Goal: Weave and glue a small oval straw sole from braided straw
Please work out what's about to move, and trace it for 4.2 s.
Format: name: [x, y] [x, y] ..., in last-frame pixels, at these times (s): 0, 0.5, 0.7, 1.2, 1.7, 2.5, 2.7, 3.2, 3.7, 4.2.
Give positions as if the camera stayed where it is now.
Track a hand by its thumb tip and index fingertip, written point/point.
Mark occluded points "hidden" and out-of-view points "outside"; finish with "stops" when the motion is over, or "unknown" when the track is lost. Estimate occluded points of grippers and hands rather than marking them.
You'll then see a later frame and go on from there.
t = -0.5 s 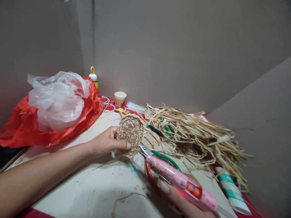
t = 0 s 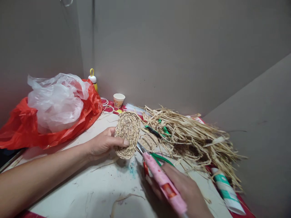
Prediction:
oval braided straw sole: [127, 135] [134, 147] [139, 156] [139, 160] [139, 159] [138, 160] [137, 159] [141, 165] [144, 167] [145, 170]
pink hot glue gun: [165, 183] [154, 192] stops
left hand: [131, 145]/[132, 141] [142, 160]/[146, 152] [150, 169]/[152, 167] [152, 176]/[151, 172] [153, 174]/[152, 172] [152, 174]/[154, 174] [151, 173]/[152, 165] [151, 176]/[153, 175] [149, 170]/[153, 166] [145, 169]/[138, 171]
right hand: [154, 177]/[150, 170] [157, 181]/[155, 174] [155, 181]/[155, 180] [154, 185]/[151, 188] [151, 181]/[151, 185] [155, 172]/[154, 179] [166, 161]/[164, 172] [156, 167]/[154, 162] [151, 171]/[151, 167] [149, 175]/[146, 164]

